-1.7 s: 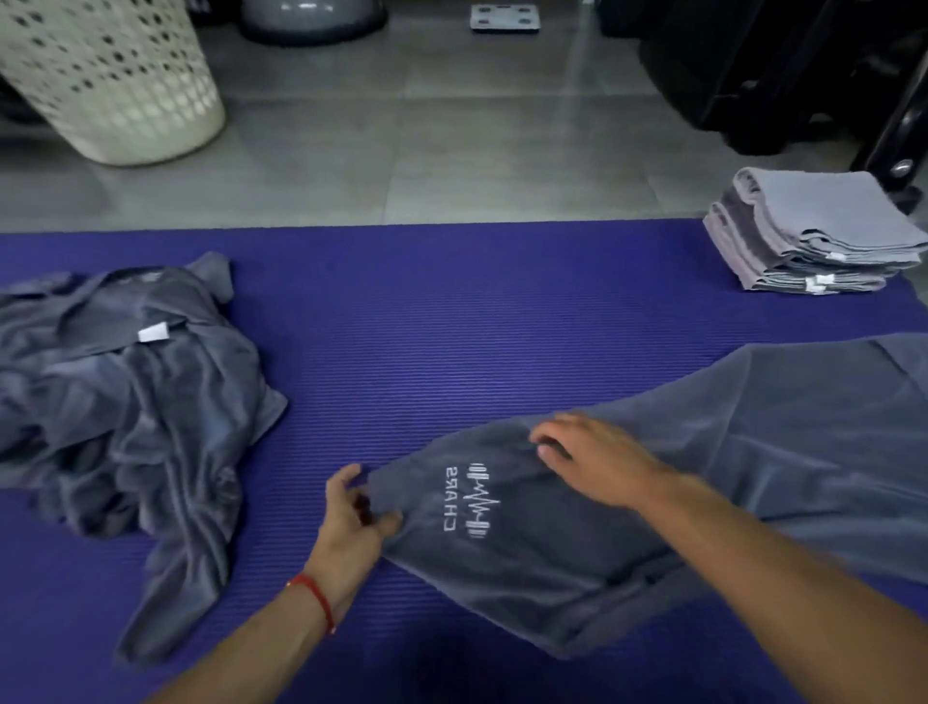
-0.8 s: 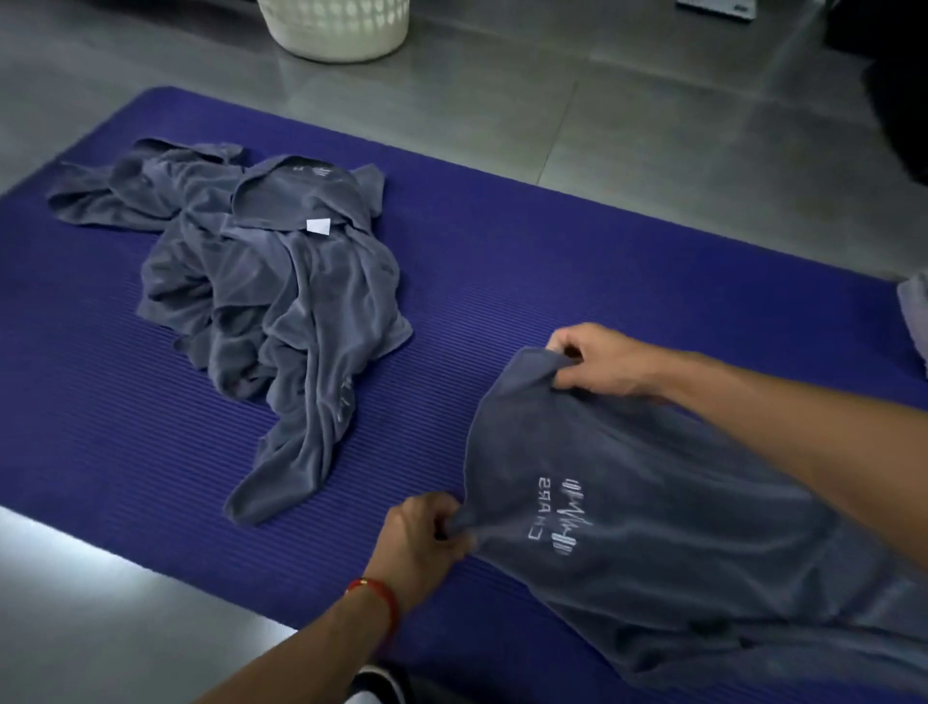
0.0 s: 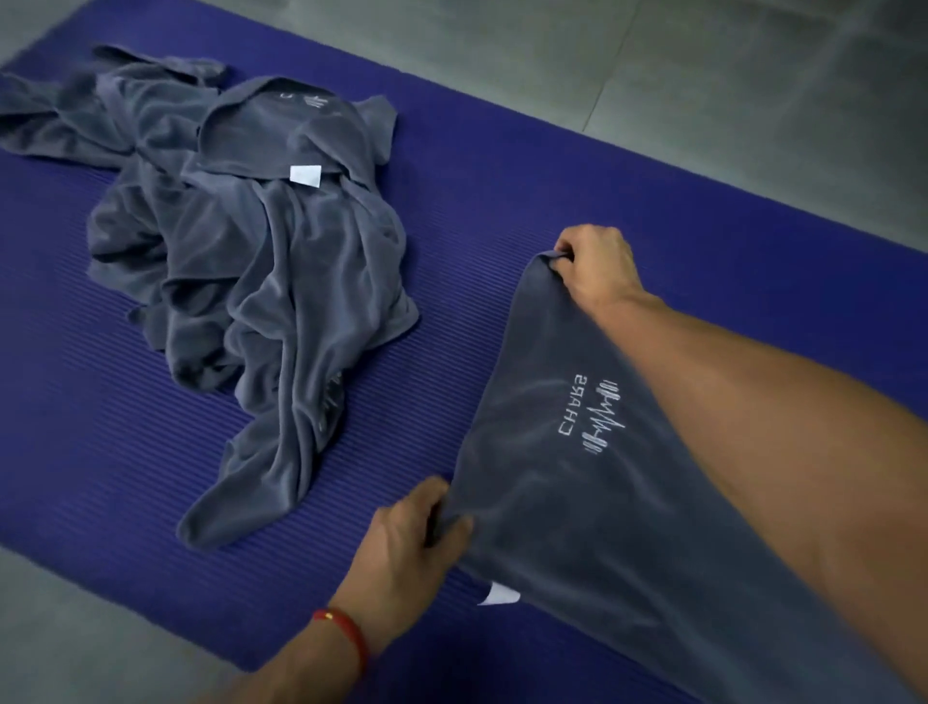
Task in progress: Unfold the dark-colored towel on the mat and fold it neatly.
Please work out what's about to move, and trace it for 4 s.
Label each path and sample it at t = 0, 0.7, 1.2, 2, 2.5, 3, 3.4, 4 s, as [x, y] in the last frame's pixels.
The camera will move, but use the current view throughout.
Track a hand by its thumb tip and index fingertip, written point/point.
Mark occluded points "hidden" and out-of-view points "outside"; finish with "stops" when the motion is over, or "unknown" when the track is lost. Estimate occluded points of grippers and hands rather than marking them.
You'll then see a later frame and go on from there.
dark gray towel with white logo: [638, 530] [682, 521] [768, 564] [775, 572] [865, 599] [925, 631] [908, 607] outside
left hand: [464, 519]/[451, 528] [369, 490]/[369, 504] [622, 700]/[638, 683] outside outside outside outside outside
right hand: [560, 257]/[560, 261] [562, 322]/[534, 262] outside outside outside outside outside outside

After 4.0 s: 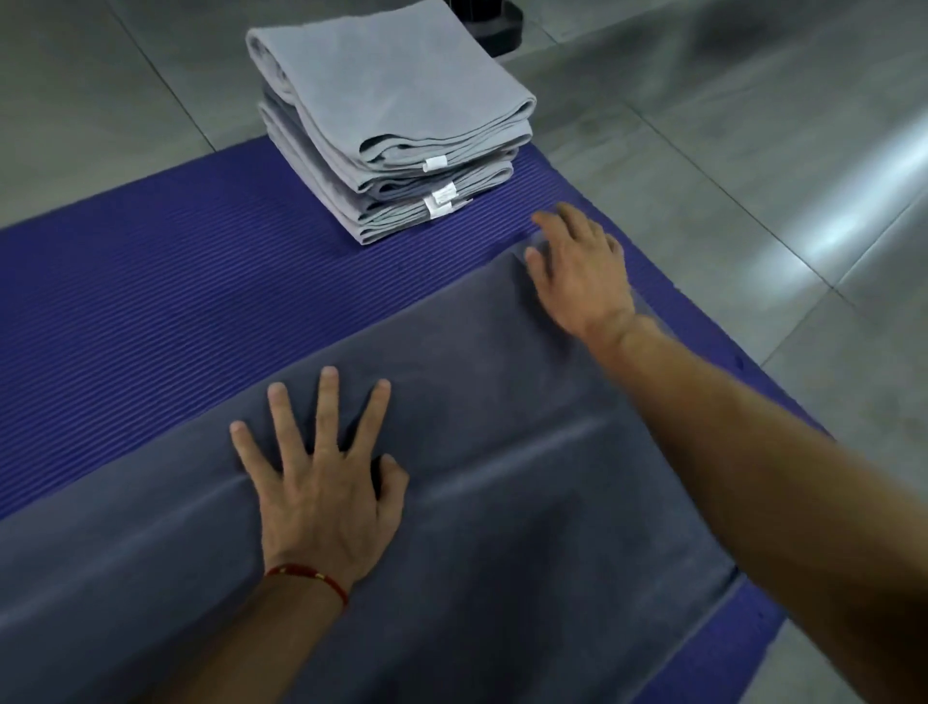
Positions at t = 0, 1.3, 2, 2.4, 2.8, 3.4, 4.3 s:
dark gray towel with white logo: [420, 501] [264, 664] outside outside outside [465, 661] [583, 448]
left hand: [386, 462]/[373, 390] outside outside outside outside [255, 238]/[255, 244] [569, 227]/[566, 231]
right hand: [535, 255]/[544, 221] outside outside outside outside [838, 643]/[835, 622] [798, 496]/[799, 493]

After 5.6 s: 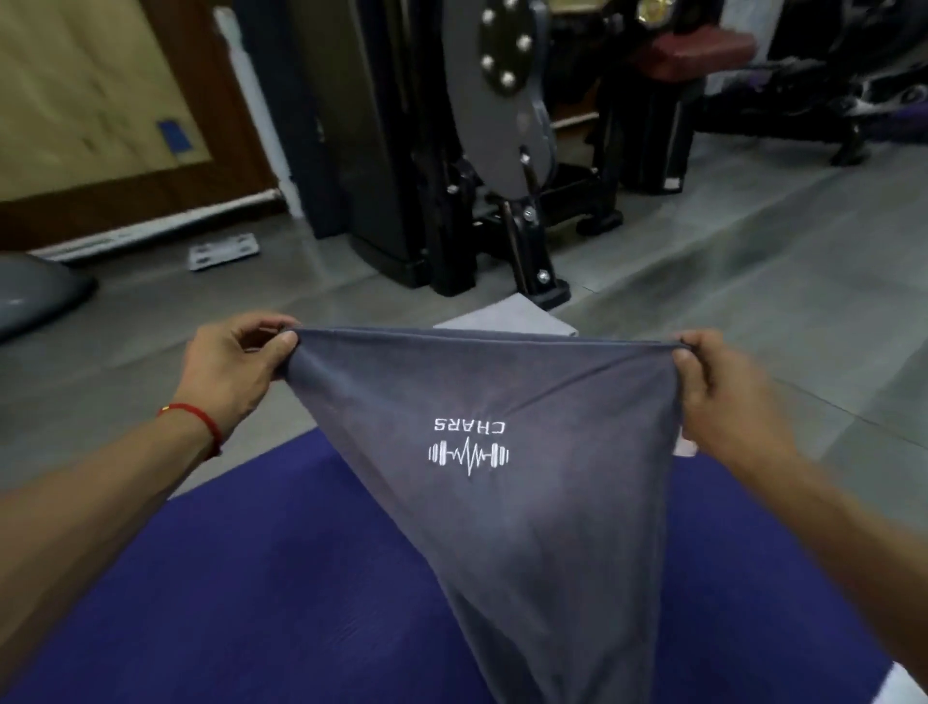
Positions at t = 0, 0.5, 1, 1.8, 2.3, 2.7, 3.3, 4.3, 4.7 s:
dark gray towel with white logo: [522, 479] [163, 449] [159, 380] outside outside [364, 695] [372, 697] outside [308, 660]
left hand: [293, 334]/[301, 319] outside outside outside [149, 702]/[146, 694] [158, 605]/[150, 616] [150, 604]/[135, 610] outside outside
right hand: [682, 351]/[662, 345] [379, 226]/[374, 232] [319, 187]/[309, 190] outside [436, 516]/[435, 501] [399, 469]/[410, 478] [406, 456]/[418, 439] outside [475, 570]/[472, 575]

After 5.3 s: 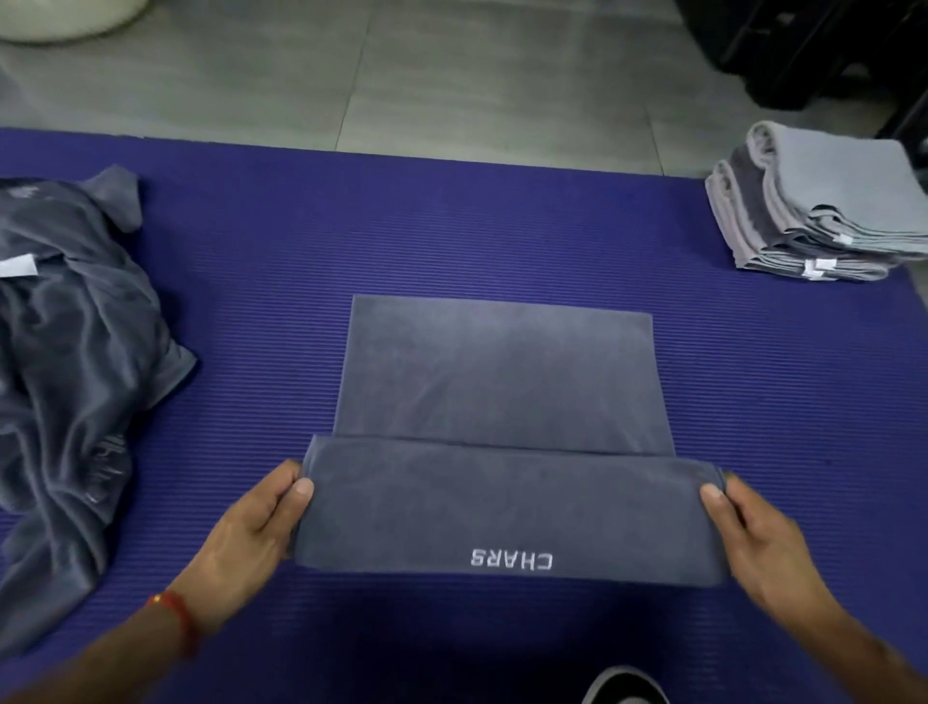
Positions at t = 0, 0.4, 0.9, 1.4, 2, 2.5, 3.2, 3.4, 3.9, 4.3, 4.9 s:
dark gray towel with white logo: [505, 443] [509, 411] [499, 401] [501, 400] [475, 395] [418, 397] [416, 397] [417, 399] [432, 393] [507, 402] [584, 303]
left hand: [318, 480]/[300, 512] [328, 350]/[321, 381] [356, 383]/[336, 373] [448, 462]/[472, 419] [499, 370]/[508, 363] [353, 370]/[345, 350] [353, 367]/[321, 338] [378, 336]/[387, 291] [390, 347]/[399, 335] [438, 425]/[439, 405] [538, 236]/[546, 245]
right hand: [710, 480]/[696, 493] [699, 352]/[694, 377] [643, 381]/[663, 386] [641, 404]/[659, 420] [566, 331]/[574, 333] [463, 451]/[446, 409] [464, 387]/[474, 332] [467, 434]/[508, 407] [515, 409]/[529, 401] [569, 416]/[580, 416] [681, 294]/[681, 295]

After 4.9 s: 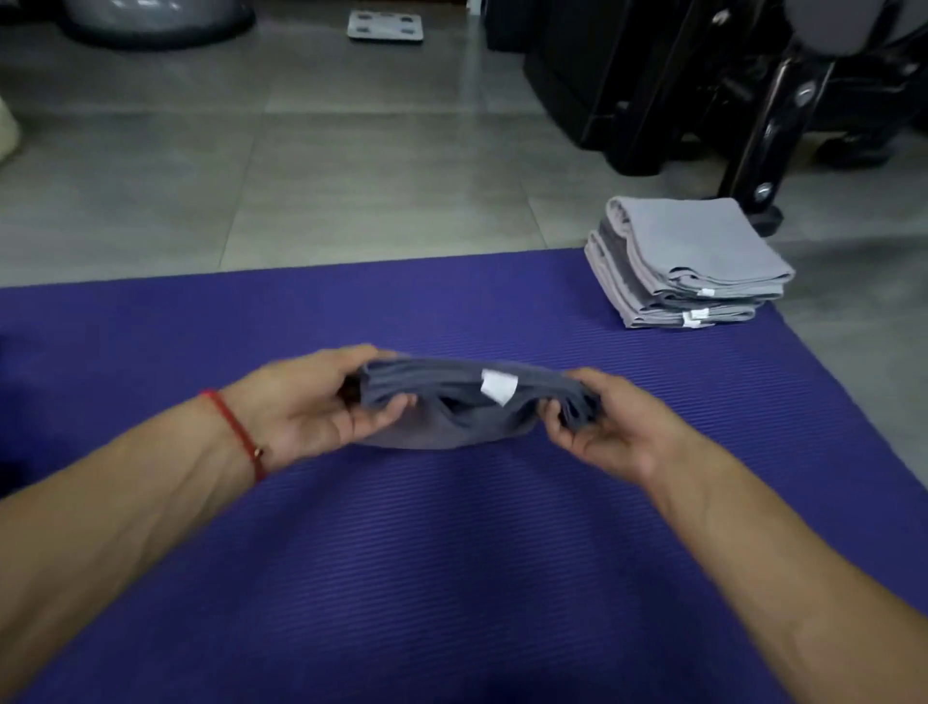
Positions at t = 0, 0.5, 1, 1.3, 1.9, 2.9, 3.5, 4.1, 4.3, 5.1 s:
dark gray towel with white logo: [471, 402] [489, 293] stops
dark gray towel with white logo: hidden hidden hidden outside outside [208, 677] [259, 672] [300, 636] [312, 634] [337, 602]
left hand: [395, 357]/[408, 363] [410, 359]/[411, 358] [287, 564]/[329, 513] outside outside/[8, 568] [237, 659]/[273, 617] [71, 593]/[90, 583] [147, 651]/[168, 589] [86, 631]/[157, 543] [136, 437]/[198, 436]
right hand: [557, 384]/[553, 388] [559, 352]/[569, 344] [458, 525]/[433, 483] [232, 546]/[194, 490] [177, 620]/[142, 614] [377, 527]/[351, 525] [281, 588]/[270, 556] [322, 553]/[326, 527] [363, 549]/[378, 521] [609, 424]/[578, 436]

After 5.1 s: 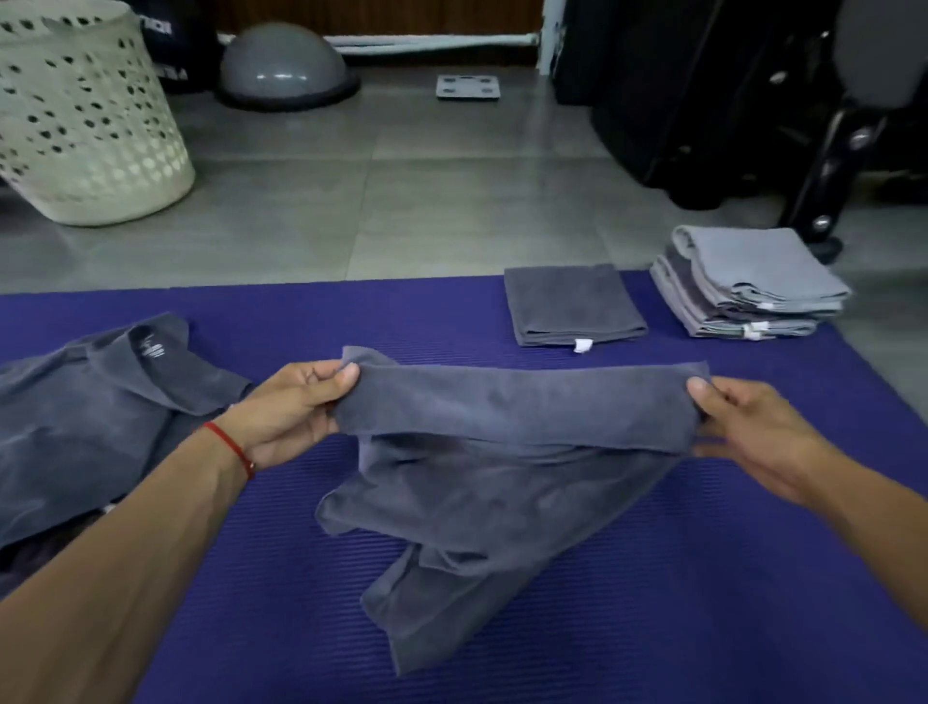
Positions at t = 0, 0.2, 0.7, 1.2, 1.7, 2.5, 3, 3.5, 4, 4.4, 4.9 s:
dark gray towel with white logo: [500, 479] [578, 483] [666, 493] [731, 533] [750, 511] [618, 488] [558, 493] [478, 544] [464, 547] [524, 513] [564, 528]
left hand: [358, 369]/[385, 378] [448, 361]/[452, 369] [654, 337]/[661, 342] [844, 412]/[855, 397] [478, 557]/[446, 487] [374, 495]/[355, 456] [347, 599]/[377, 573] outside/[214, 690] outside [275, 679]/[248, 622] [581, 694]/[586, 692]
right hand: [690, 385]/[663, 396] [814, 411]/[784, 411] outside/[897, 580] outside [644, 537]/[623, 501] [529, 443]/[527, 410] [400, 432]/[393, 410] [323, 363]/[324, 356] [304, 447]/[280, 406] [417, 580]/[394, 538] [766, 630]/[750, 586]

